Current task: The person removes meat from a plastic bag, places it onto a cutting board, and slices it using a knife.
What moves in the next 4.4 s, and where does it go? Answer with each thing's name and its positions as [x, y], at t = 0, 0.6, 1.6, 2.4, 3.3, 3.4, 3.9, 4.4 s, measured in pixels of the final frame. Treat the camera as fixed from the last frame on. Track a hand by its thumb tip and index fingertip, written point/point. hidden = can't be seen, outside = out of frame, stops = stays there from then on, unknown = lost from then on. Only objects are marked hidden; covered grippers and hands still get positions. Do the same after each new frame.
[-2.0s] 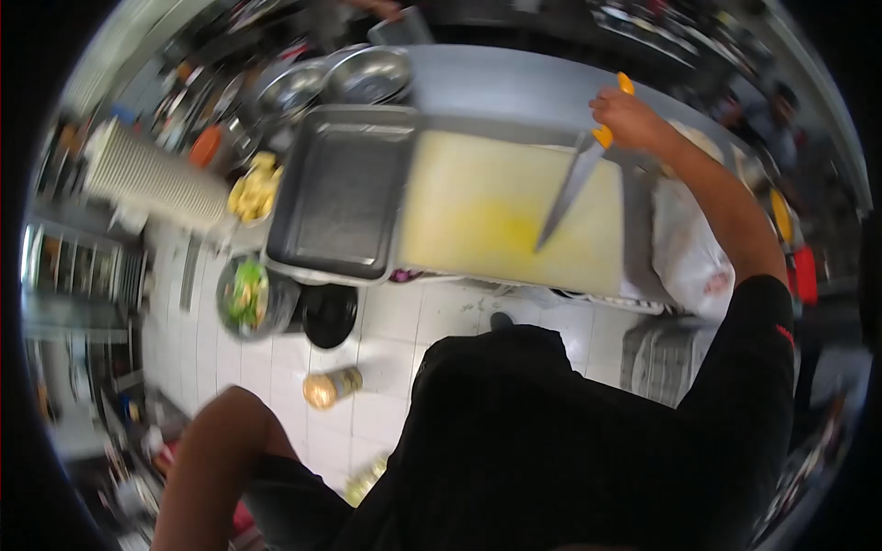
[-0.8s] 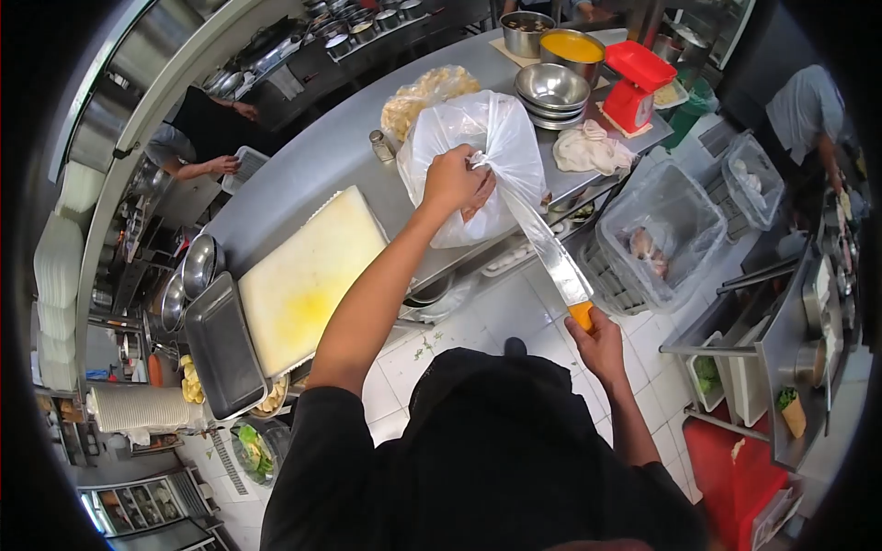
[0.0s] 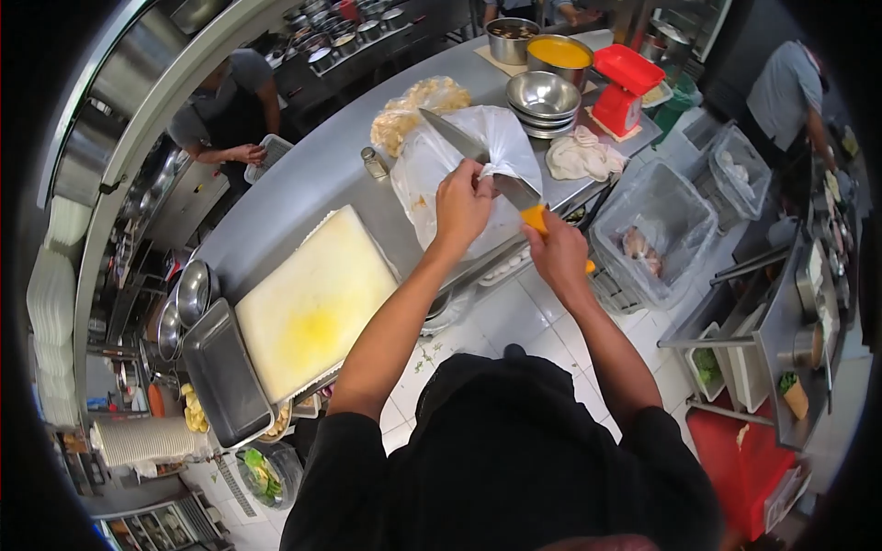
chef's knife with orange handle: [510, 186] [644, 251] [543, 172] [550, 179] stops
plastic-wrapped slab of meat: hidden [492, 171] [492, 171] [465, 187] [465, 132] [456, 139] [505, 166] [494, 166]
left hand: [488, 179]/[481, 176] [408, 173]/[405, 174] [481, 195]/[477, 177] [462, 157]/[450, 158] [442, 150]/[438, 126] [436, 149]/[429, 127] [483, 188]/[494, 154] [456, 206]/[454, 168]
right hand: [528, 229]/[545, 228] [629, 296]/[636, 304] [552, 199]/[559, 185] [492, 219]/[479, 223] [479, 185]/[467, 197] [484, 186]/[471, 201] [507, 201]/[486, 207] [539, 209]/[519, 208]

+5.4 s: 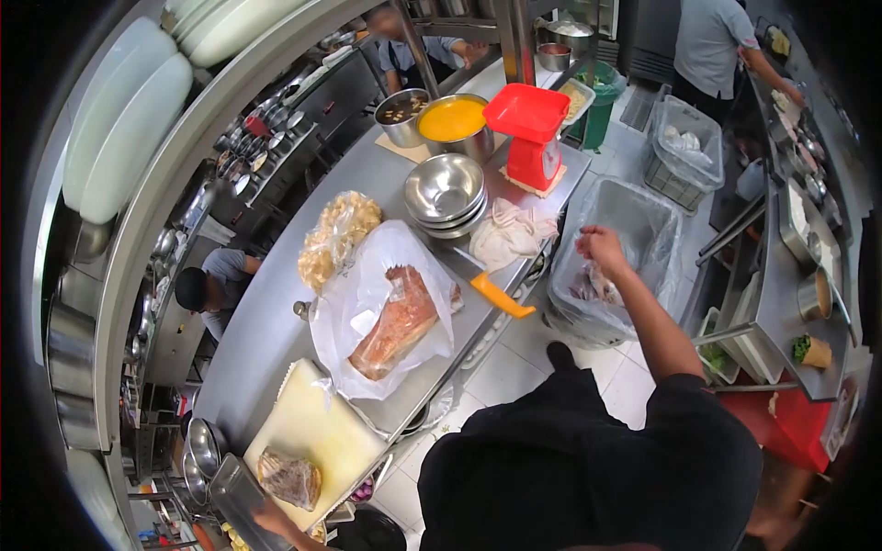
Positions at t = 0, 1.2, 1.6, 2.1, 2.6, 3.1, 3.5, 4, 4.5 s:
red kitchen scale: [531, 135] [520, 144] [503, 150] [497, 152] [502, 151] [508, 140] [497, 148] [496, 147] [514, 140]
left hand: [260, 495]/[252, 500] [543, 191]/[509, 170] [531, 199]/[503, 184] [534, 179]/[520, 166] [542, 173]/[526, 160] [545, 172]/[524, 163] [544, 168]/[510, 152] [545, 173]/[521, 163] [542, 173]/[521, 155]
right hand: [583, 236]/[578, 228] [559, 167]/[541, 156] [545, 171]/[530, 160] [533, 158]/[520, 156] [543, 162]/[527, 158] [556, 155]/[536, 144] [531, 187]/[519, 171] [528, 188]/[519, 175] [545, 139]/[533, 154]

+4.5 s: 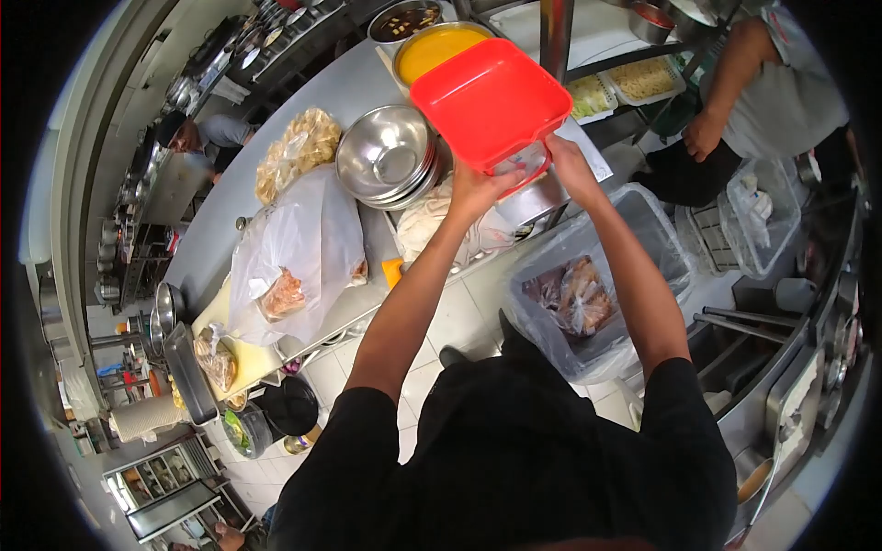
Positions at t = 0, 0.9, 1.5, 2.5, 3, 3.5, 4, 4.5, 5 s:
chef's knife with orange handle: [391, 264] [391, 264] [391, 264] [407, 253] [429, 355] [302, 405] [283, 385] [284, 367] [281, 368]
plastic-wrapped slab of meat: [216, 358] [216, 358] [216, 358] [214, 357] [217, 355] [212, 355] [214, 355] [219, 356] [236, 342]
left hand: [518, 172]/[502, 138] [503, 236]/[472, 191] [236, 356]/[226, 349] [230, 378]/[221, 372] [229, 376]/[226, 372] [229, 367]/[225, 359] [230, 357]/[233, 355] [210, 349]/[208, 341] [202, 333]/[203, 328]
right hand: [547, 129]/[528, 137] [563, 156]/[562, 148] [303, 326]/[304, 303] [408, 272]/[407, 245] [428, 391]/[439, 375] [318, 439]/[313, 429] [299, 420]/[297, 406] [303, 403]/[300, 389] [302, 407]/[299, 393]

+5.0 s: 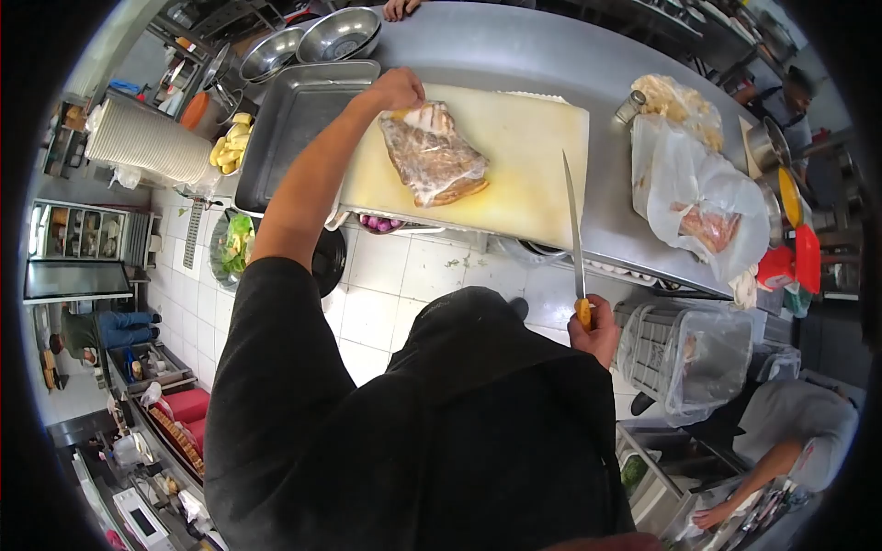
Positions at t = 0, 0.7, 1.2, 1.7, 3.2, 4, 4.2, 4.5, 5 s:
chef's knife with orange handle: [577, 255] [552, 247] [499, 197] [472, 156] [498, 218] [441, 151] [470, 211] [497, 257] [492, 212]
plastic-wrapped slab of meat: [433, 154] [431, 154] [427, 153] [420, 152] [418, 150] [424, 155] [420, 157] [415, 157] [422, 158]
left hand: [417, 102]/[419, 99] [401, 103]/[403, 99] [397, 99]/[398, 102] [406, 104]/[400, 103] [407, 106]/[405, 108] [406, 126]/[402, 120] [400, 132]/[401, 129] [396, 129]/[397, 127] [408, 169]/[410, 145]
right hand: [576, 316]/[586, 299] [549, 312]/[559, 293] [495, 243]/[507, 227] [468, 192]/[481, 180] [500, 273]/[511, 259] [446, 181]/[459, 166] [478, 253]/[490, 237] [511, 309]/[520, 295] [497, 260]/[507, 248]

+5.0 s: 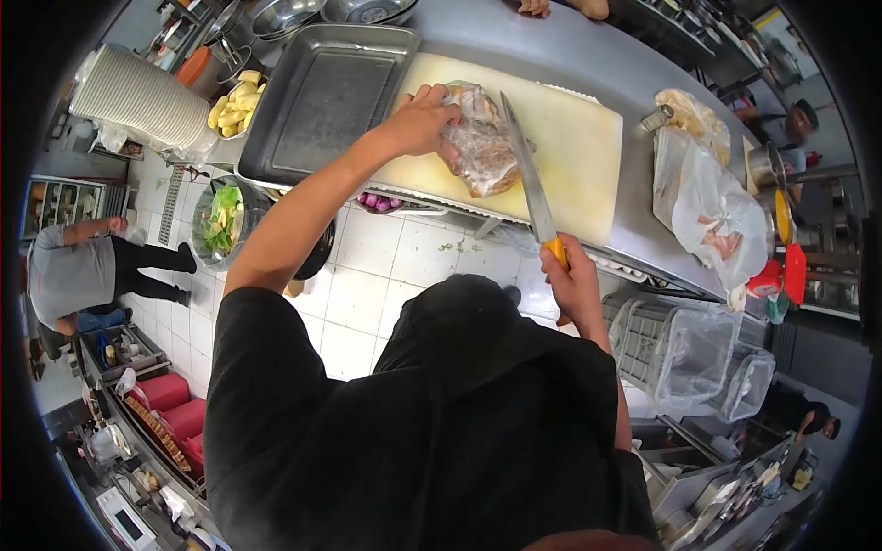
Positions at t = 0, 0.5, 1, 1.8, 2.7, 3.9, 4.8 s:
chef's knife with orange handle: [536, 204] [515, 174] [516, 169] [502, 164] [561, 241] [627, 289] [612, 260]
plastic-wrapped slab of meat: [482, 141] [482, 142] [476, 139] [479, 140] [477, 140] [583, 154] [519, 136]
left hand: [450, 149]/[453, 124] [448, 133]/[452, 126] [445, 137]/[458, 126] [459, 145]/[457, 137] [420, 102]/[411, 109] [542, 64]/[535, 70] [494, 77]/[492, 67]
right hand: [544, 252]/[550, 241] [527, 216]/[533, 203] [525, 210]/[533, 198] [514, 204]/[523, 189] [567, 292]/[573, 278] [622, 328]/[623, 315] [610, 302]/[615, 288]

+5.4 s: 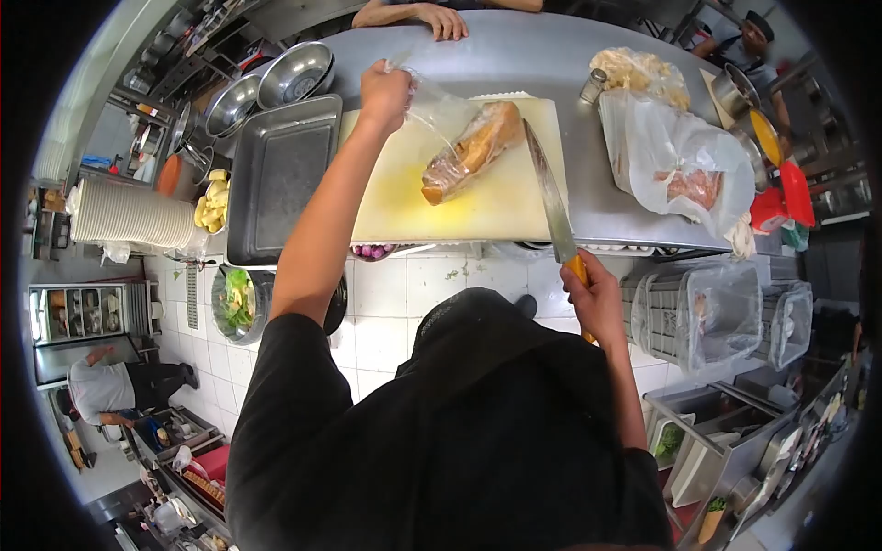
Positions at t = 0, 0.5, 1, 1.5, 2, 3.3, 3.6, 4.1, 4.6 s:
chef's knife with orange handle: [558, 223] [525, 203] [514, 216] [523, 224] [500, 228] [492, 188] [473, 193] [436, 210] [494, 197]
plastic-wrapped slab of meat: [471, 150] [456, 167] [444, 186] [451, 182] [417, 185] [447, 157] [425, 164] [393, 193] [441, 160]
left hand: [409, 78]/[411, 70] [441, 209]/[457, 192] [433, 175]/[409, 150] [434, 144]/[425, 147] [371, 182]/[352, 191] [428, 125]/[422, 116] [397, 137]/[394, 132] [369, 220]/[355, 223] [441, 174]/[436, 177]
right hand: [565, 271]/[569, 251] [540, 247]/[547, 226] [527, 259]/[530, 240] [532, 269]/[537, 249] [513, 269]/[515, 249] [504, 233]/[511, 211] [480, 232]/[484, 206] [450, 244]/[452, 229] [507, 230]/[512, 207]

